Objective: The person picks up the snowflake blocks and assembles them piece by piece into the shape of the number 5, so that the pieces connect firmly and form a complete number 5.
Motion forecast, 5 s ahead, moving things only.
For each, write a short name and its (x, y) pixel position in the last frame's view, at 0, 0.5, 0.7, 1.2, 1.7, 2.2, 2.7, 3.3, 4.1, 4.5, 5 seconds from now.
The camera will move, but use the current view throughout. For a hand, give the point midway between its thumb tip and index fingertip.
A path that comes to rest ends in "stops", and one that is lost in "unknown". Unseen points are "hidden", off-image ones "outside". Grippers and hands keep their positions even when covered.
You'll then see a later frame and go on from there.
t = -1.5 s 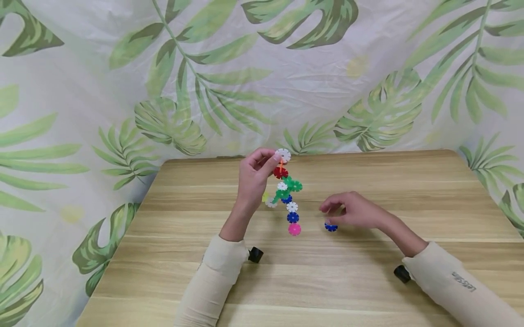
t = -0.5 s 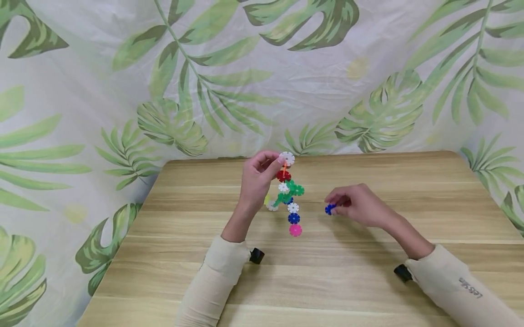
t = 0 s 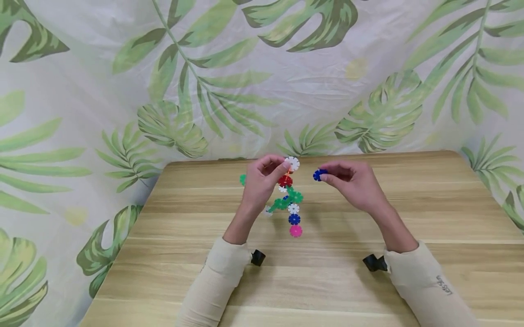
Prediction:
multicolored snowflake block chain: (285, 182) (287, 184) (287, 184) (287, 187) (287, 190) (288, 189) (286, 184) (287, 187) (276, 183) (269, 182) (264, 181)
blue snowflake block: (320, 175) (312, 163) (310, 164) (309, 165) (308, 169) (307, 169) (301, 165) (303, 165) (290, 160) (283, 157) (278, 157)
left hand: (279, 165) (283, 167) (283, 168) (285, 169) (286, 172) (285, 171) (282, 168) (287, 169) (277, 163) (270, 161) (265, 161)
right hand: (309, 175) (302, 163) (301, 164) (300, 168) (299, 171) (297, 170) (299, 167) (301, 165) (291, 176) (286, 192) (283, 190)

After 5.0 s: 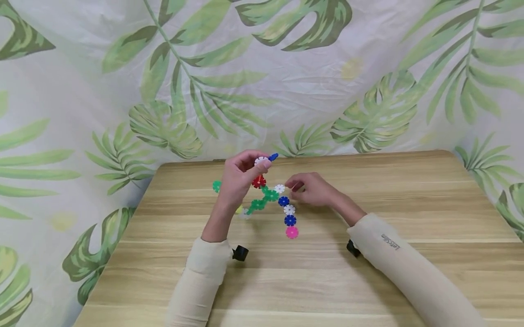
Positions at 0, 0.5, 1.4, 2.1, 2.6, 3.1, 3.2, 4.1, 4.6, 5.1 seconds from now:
multicolored snowflake block chain: (259, 182) (251, 181) (258, 184) (264, 187) (268, 190) (270, 192) (270, 192) (273, 193) (280, 194) (277, 199)
blue snowflake block: (273, 157) (264, 156) (274, 162) (280, 166) (285, 169) (288, 173) (288, 173) (290, 174) (289, 174) (282, 179)
white snowflake block: (279, 189) (279, 188) (290, 177) (302, 170) (302, 165) (299, 167) (299, 167) (298, 169) (295, 169) (289, 170)
left hand: (259, 161) (251, 160) (261, 166) (267, 169) (272, 172) stops
right hand: (278, 191) (270, 187) (279, 175) (291, 168) (292, 163) (288, 166) (288, 166) (288, 166) (289, 166) (283, 168)

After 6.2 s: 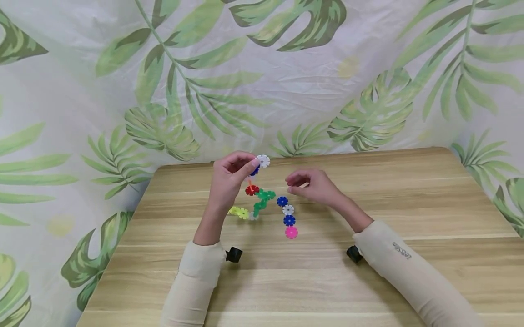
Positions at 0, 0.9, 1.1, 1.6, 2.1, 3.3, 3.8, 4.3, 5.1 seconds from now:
multicolored snowflake block chain: (252, 190) (253, 190) (254, 191) (256, 193) (264, 198) (276, 209) (280, 212) (279, 214) (277, 216)
blue snowflake block: (255, 170) (257, 170) (258, 171) (260, 173) (268, 177) (277, 183) (281, 185) stops
white snowflake block: (263, 161) (264, 162) (265, 163) (269, 165) (276, 169) (285, 173) (288, 176) stops
white snowflake block: (288, 211) (288, 212) (288, 212) (292, 207) (297, 181) (301, 173) (303, 175) stops
left hand: (248, 162) (249, 162) (250, 163) (254, 165) (262, 169) (272, 173) (275, 175) stops
right hand: (278, 186) (278, 209) (278, 210) (281, 204) (286, 180) (290, 174) stops

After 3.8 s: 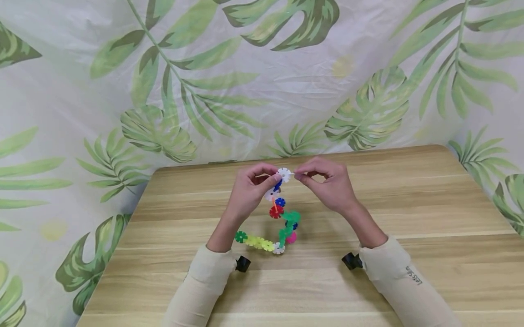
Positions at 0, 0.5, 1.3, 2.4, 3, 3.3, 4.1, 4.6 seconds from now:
multicolored snowflake block chain: (277, 212) (275, 214) (274, 216) (273, 215) (278, 212) (276, 212) (257, 205) (247, 201)
blue snowflake block: (278, 184) (276, 186) (276, 187) (279, 189) (277, 189) (271, 189) (253, 187) (244, 184)
white snowflake block: (284, 175) (283, 177) (284, 178) (287, 179) (283, 176) (280, 176) (260, 172) (250, 169)
white snowflake block: (298, 174) (297, 175) (297, 176) (298, 180) (293, 176) (292, 175) (273, 170) (262, 167)
left hand: (271, 175) (270, 176) (271, 177) (275, 180) (273, 177) (275, 178) (258, 173) (247, 170)
right hand: (287, 176) (287, 178) (286, 178) (288, 181) (287, 174) (285, 174) (276, 178) (272, 183)

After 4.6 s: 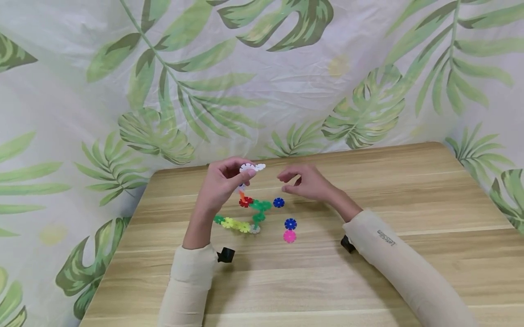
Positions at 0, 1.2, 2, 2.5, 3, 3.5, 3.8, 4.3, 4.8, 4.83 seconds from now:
multicolored snowflake block chain: (246, 202) (247, 202) (256, 205) (259, 207) (262, 207) (264, 207) (263, 206) (265, 207) (261, 208) (260, 208)
blue snowflake block: (242, 184) (244, 186) (252, 188) (255, 190) (259, 192) (260, 193) (261, 193) (262, 194) (256, 197) (256, 197)
white snowflake block: (247, 169) (250, 171) (257, 173) (262, 175) (265, 177) (266, 178) (267, 178) (266, 178) (259, 180) (258, 180)
white snowflake block: (260, 167) (262, 168) (270, 170) (275, 173) (278, 175) (279, 176) (279, 176) (278, 176) (272, 177) (272, 177)
blue snowflake block: (278, 202) (284, 199) (295, 174) (294, 167) (290, 171) (289, 172) (289, 172) (286, 170) (280, 173) (280, 173)
left hand: (245, 170) (248, 171) (255, 173) (260, 177) (263, 178) stops
right hand: (270, 183) (272, 197) (284, 173) (285, 168) (282, 170) (281, 171) (280, 172) (278, 171) stops

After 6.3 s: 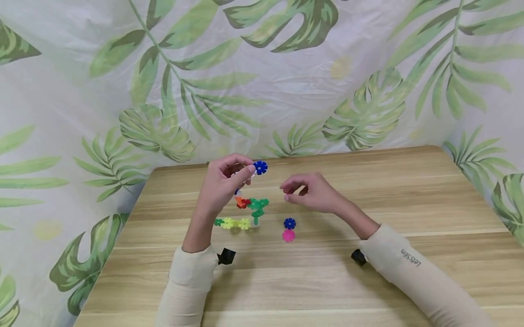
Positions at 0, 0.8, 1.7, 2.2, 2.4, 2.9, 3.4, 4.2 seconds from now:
multicolored snowflake block chain: (243, 203) (239, 203) (245, 208) (251, 211) (256, 215) (263, 216) (268, 214) (272, 220)
blue snowflake block: (237, 192) (232, 192) (238, 196) (243, 198) (247, 199) (254, 200) (258, 199) (260, 201)
white snowflake block: (250, 174) (245, 173) (251, 177) (256, 180) (260, 182) (265, 184) stops
blue snowflake block: (260, 167) (255, 167) (261, 171) (266, 173) (269, 175) (274, 176) stops
blue snowflake block: (290, 223) (290, 223) (294, 222) (292, 204) (295, 192) (297, 177) (294, 174) (292, 175)
left hand: (246, 168) (241, 168) (247, 172) (251, 174) (255, 175) (261, 176) stops
right hand: (273, 194) (277, 215) (282, 220) (281, 200) (284, 190) (287, 175) stops

